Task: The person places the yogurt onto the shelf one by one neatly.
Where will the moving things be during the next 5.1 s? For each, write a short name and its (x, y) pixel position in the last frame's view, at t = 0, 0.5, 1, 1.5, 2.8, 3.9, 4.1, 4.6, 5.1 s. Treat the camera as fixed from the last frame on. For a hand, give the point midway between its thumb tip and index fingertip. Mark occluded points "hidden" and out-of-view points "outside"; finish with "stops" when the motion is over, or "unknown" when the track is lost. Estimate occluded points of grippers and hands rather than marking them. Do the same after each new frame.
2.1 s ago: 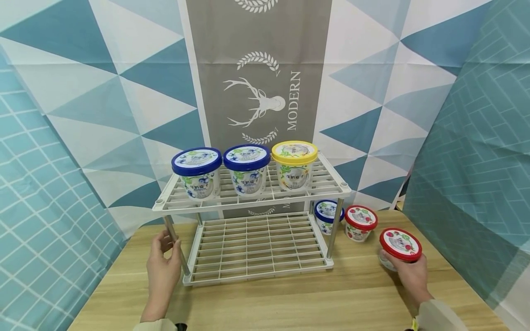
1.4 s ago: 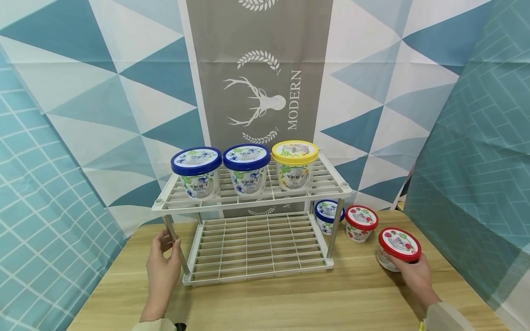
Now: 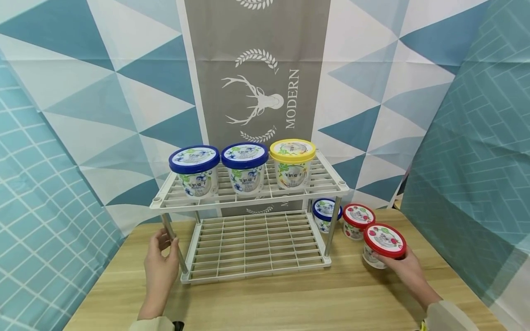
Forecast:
red-lidded yogurt tub: (383, 246) (379, 247) (375, 249) (371, 250) (353, 255) (331, 258) (326, 259) (318, 256) (310, 252)
right hand: (386, 246) (382, 247) (377, 250) (374, 251) (354, 257) (330, 259) (326, 259) (318, 255) (310, 253)

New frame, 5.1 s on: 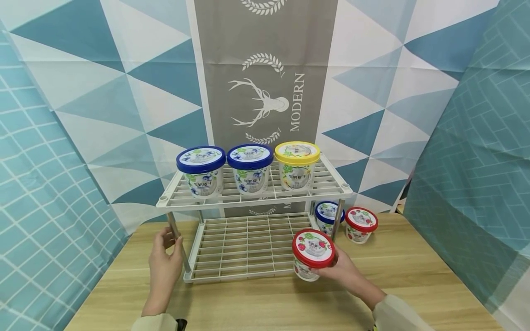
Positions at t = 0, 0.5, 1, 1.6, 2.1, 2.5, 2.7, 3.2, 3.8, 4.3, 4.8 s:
red-lidded yogurt tub: (312, 254) (307, 252) (302, 252) (294, 252) (285, 250) (281, 249) (279, 250) (276, 249) (271, 248) (268, 248) (265, 249)
right hand: (313, 255) (308, 253) (302, 252) (295, 252) (285, 251) (280, 252) (279, 251) (275, 251) (270, 251) (267, 251) (265, 251)

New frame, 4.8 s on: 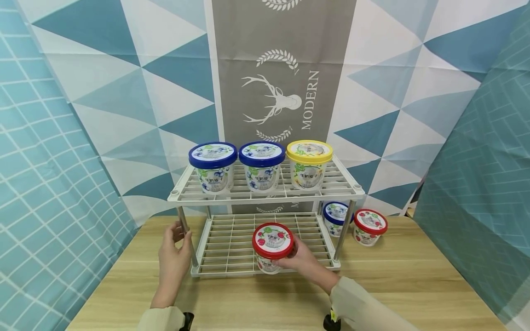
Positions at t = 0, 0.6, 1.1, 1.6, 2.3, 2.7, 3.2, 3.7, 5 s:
red-lidded yogurt tub: (272, 247) (267, 245) (263, 246) (259, 244) (249, 244) (243, 247) (244, 247) (244, 248) (239, 246)
right hand: (272, 249) (266, 246) (263, 247) (258, 246) (248, 244) (242, 248) (243, 248) (240, 251) (233, 249)

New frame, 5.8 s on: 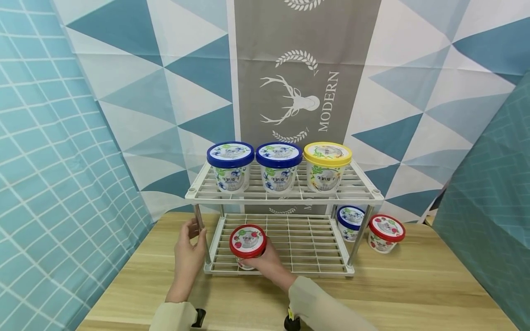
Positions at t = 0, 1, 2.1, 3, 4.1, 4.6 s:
right hand: (242, 249) (261, 251) (304, 251) (342, 254) (394, 251) (396, 244)

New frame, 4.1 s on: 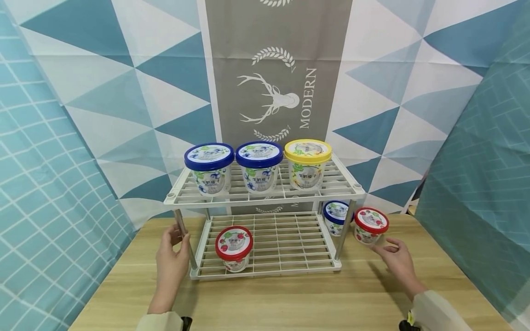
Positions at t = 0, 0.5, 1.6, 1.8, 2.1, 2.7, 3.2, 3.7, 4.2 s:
red-lidded yogurt tub: (370, 225) (370, 225) (370, 226) (371, 226) (370, 226) (370, 225) (371, 227) (375, 233) (374, 238)
right hand: (379, 243) (380, 236) (376, 230) (373, 229) (370, 227) (371, 226) (373, 229) (376, 234) (377, 241)

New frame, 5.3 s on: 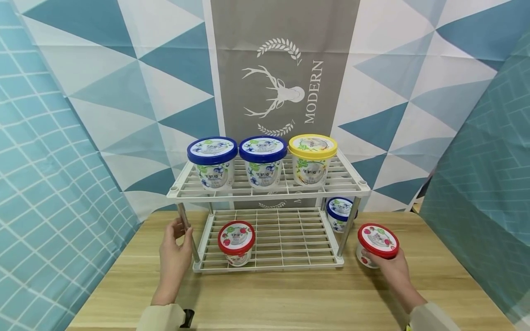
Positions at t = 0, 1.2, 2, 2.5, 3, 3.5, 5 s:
red-lidded yogurt tub: (377, 246) (377, 251) (378, 257) (374, 259) (371, 261) (366, 263) (348, 266)
right hand: (378, 247) (377, 252) (378, 260) (375, 261) (371, 263) (365, 266) (346, 268)

